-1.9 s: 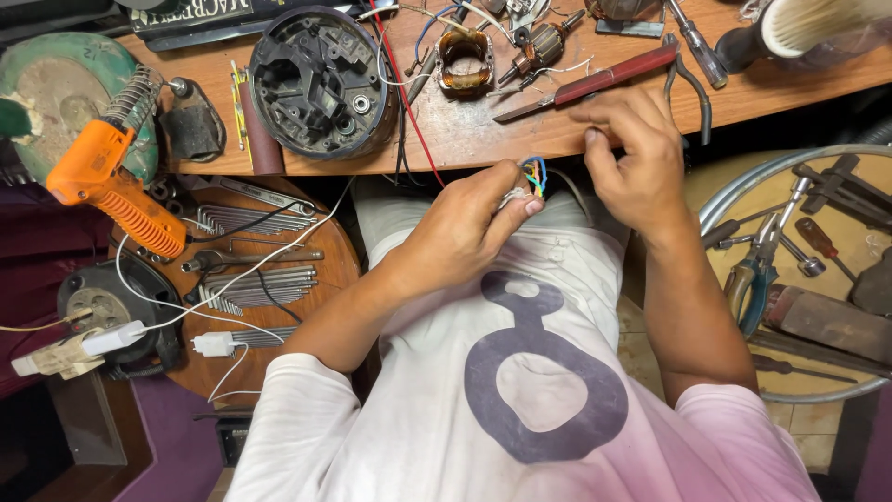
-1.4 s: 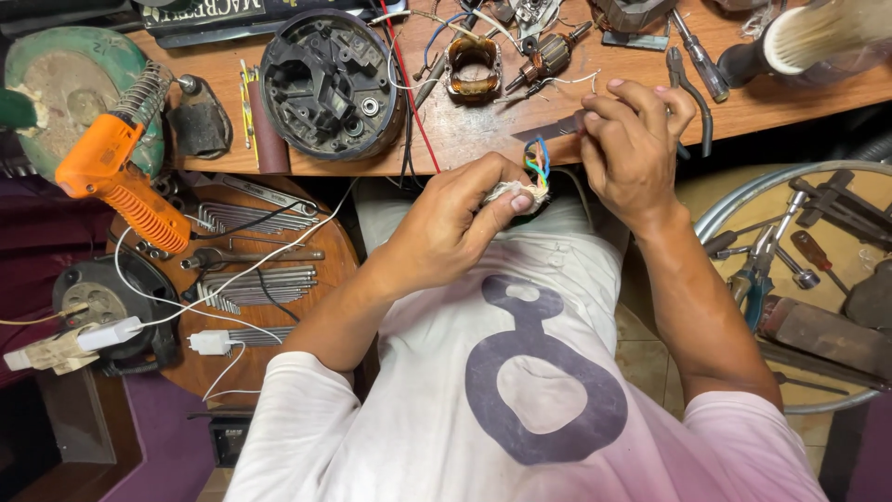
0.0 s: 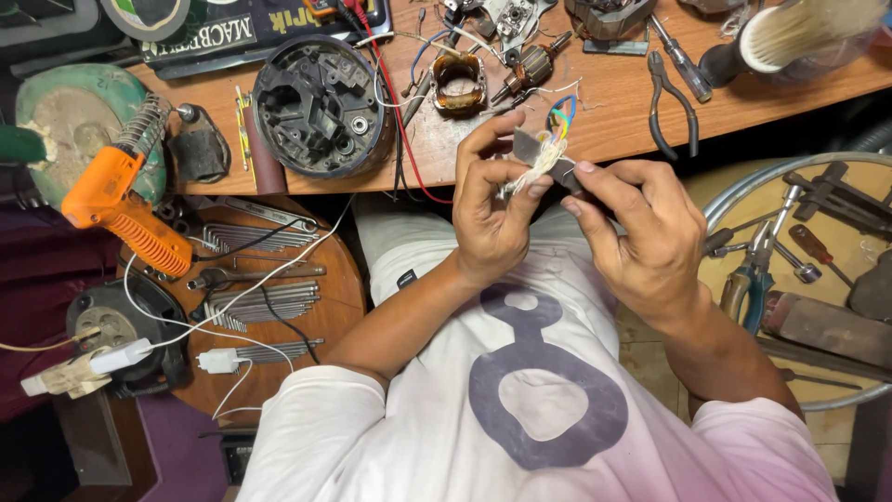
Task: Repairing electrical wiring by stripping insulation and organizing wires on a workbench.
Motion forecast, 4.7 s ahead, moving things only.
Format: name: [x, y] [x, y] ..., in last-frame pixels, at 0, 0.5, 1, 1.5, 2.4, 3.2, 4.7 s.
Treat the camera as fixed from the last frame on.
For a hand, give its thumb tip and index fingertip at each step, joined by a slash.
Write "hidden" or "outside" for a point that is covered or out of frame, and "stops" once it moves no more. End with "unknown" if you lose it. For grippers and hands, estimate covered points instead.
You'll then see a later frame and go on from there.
red-handled utility knife: [578, 179] [616, 217] [623, 189] [706, 163] [600, 125] [615, 177] hidden
braided power cord with colored wires: [546, 158] [578, 203] [562, 179] [535, 189] [509, 161] [522, 195] [513, 172]
left hand: [550, 183]/[533, 175] [583, 233]/[579, 206] [552, 195]/[544, 204] [531, 202]/[518, 202] [493, 175]/[504, 156] [513, 216]/[522, 196] [490, 178]/[521, 156]
right hand: [570, 200]/[584, 168] [595, 234]/[615, 200] [604, 199]/[607, 175] [663, 182]/[674, 142] [557, 152]/[541, 116] [567, 203]/[557, 185] [569, 194]/[558, 199]

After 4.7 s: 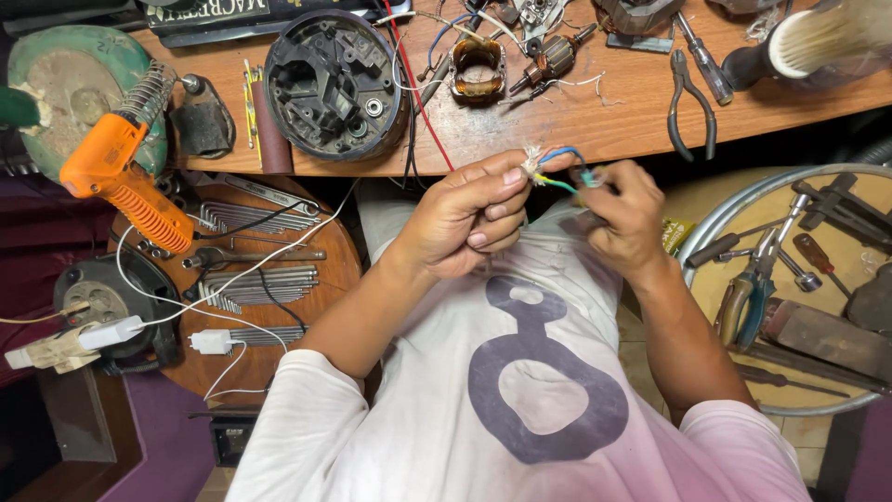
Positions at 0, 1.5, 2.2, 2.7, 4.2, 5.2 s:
red-handled utility knife: hidden [646, 202] [649, 160] [643, 158] [673, 157] [635, 171]
braided power cord with colored wires: [534, 169] [574, 177] [578, 180] [567, 192] [577, 186] [576, 189]
left hand: [514, 174]/[546, 153] [566, 208]/[557, 133] [563, 206]/[567, 186] [554, 190]/[558, 198] [566, 207]/[578, 184] [563, 200]/[562, 198]
right hand: [586, 195]/[575, 198] [583, 187]/[601, 168] [590, 156]/[603, 143] [593, 155]/[603, 133] [622, 148]/[640, 126] [594, 167]/[588, 178]

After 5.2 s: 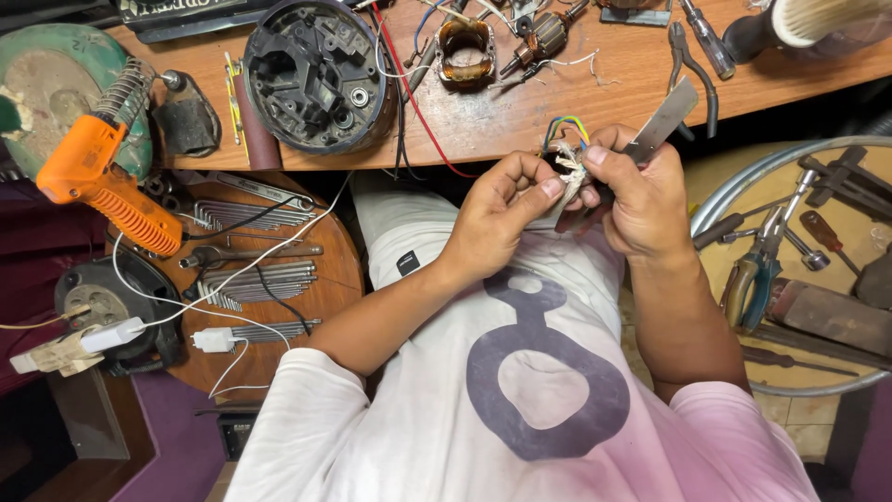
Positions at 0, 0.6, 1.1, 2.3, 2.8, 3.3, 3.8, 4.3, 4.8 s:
red-handled utility knife: [634, 153] [630, 144] [589, 185] [557, 192] [571, 204] [555, 186] [574, 200] [555, 192] [571, 204]
braided power cord with colored wires: [573, 174] [572, 165] [540, 138] [532, 146] [537, 142] [536, 145] [536, 142] [534, 148] [542, 149]
left hand: [559, 186]/[558, 184] [555, 209]/[577, 195] [536, 187]/[533, 117] [541, 195]/[526, 137] [539, 193]/[520, 134] [545, 198]/[528, 142] [538, 197]/[522, 139] [543, 195]/[523, 150] [544, 197]/[525, 150]
right hand: [591, 151]/[586, 162] [586, 142]/[585, 155] [600, 192]/[596, 133] [560, 192]/[552, 159] [583, 189]/[560, 155] [560, 192]/[551, 158] [589, 201]/[573, 151] [569, 200]/[554, 165] [583, 182]/[559, 168]

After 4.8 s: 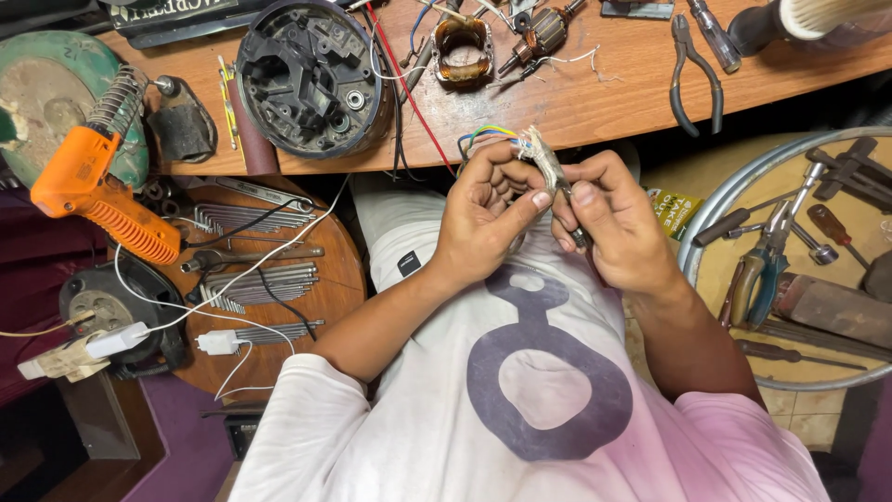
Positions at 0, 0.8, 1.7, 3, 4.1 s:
red-handled utility knife: [570, 206] [554, 192] [560, 203] [581, 224] [584, 223]
left hand: [543, 200]/[523, 152] [548, 203]/[542, 162] [534, 194]/[520, 149] [535, 196]/[519, 148] [541, 208]/[534, 156]
right hand: [582, 184]/[558, 170] [568, 198]/[553, 165] [574, 212]/[556, 169] [586, 188]/[562, 172] [592, 184]/[565, 174]

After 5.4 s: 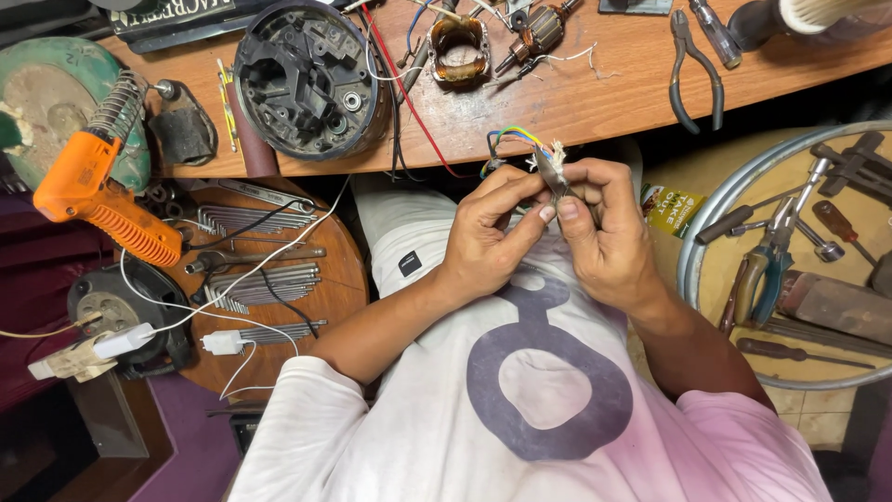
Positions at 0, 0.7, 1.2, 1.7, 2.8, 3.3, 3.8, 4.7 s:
red-handled utility knife: [560, 192] [576, 223] [557, 189] [578, 200] [587, 208] [571, 202] [588, 211] [594, 207]
braided power cord with colored wires: [548, 158] [548, 159] [546, 161] [555, 172] [558, 169] [554, 160] [561, 175] [540, 162]
left hand: [551, 209]/[558, 185] [543, 203]/[548, 168] [544, 211]/[551, 188] [544, 215]/[556, 185] [542, 211]/[557, 184] [539, 210]/[547, 174] [547, 216]/[558, 189] [515, 180]/[532, 169]
right hand: [565, 197]/[560, 164] [582, 202]/[565, 165] [568, 200]/[561, 171] [592, 175]/[570, 167] [604, 171]/[582, 167] [580, 198]/[569, 159] [601, 180]/[586, 174] [574, 222]/[571, 222]

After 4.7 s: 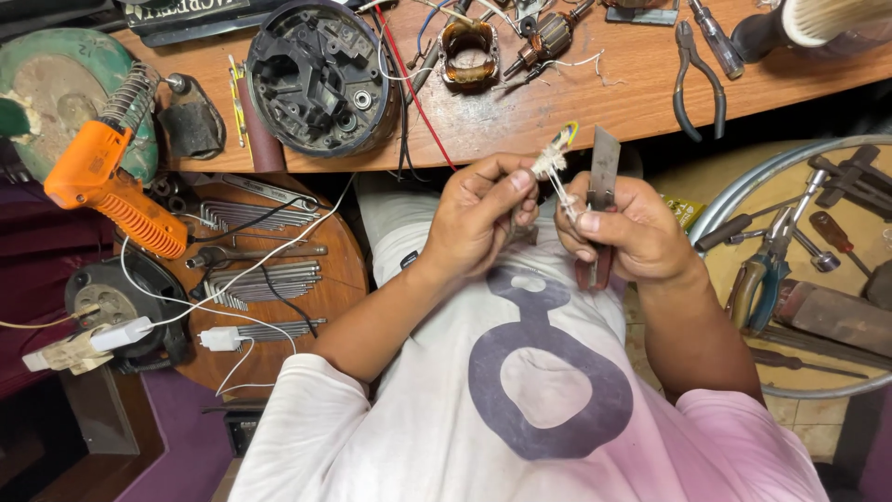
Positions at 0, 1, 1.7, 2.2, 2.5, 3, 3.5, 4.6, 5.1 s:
red-handled utility knife: [601, 206] [611, 188] [601, 211] [620, 194] [587, 197] [624, 171] [615, 200] [621, 182] [623, 193]
braided power cord with colored wires: [549, 162] [569, 174] [547, 155] [556, 155] [552, 157] [568, 166] [564, 170] [558, 158] [543, 154]
left hand: [524, 178]/[540, 168] [550, 204]/[553, 197] [533, 172]/[539, 162] [549, 182]/[547, 168] [551, 190]/[552, 175] [551, 190]/[555, 168] [554, 189]/[547, 173] [548, 181]/[550, 160] [527, 168]/[540, 120]
right hand: [581, 221]/[577, 221] [626, 155]/[614, 156] [554, 232]/[576, 193] [566, 175]/[590, 160] [552, 171]/[568, 164] [626, 162]/[627, 127] [561, 193]/[592, 171] [566, 166]/[591, 152] [572, 192]/[575, 181]

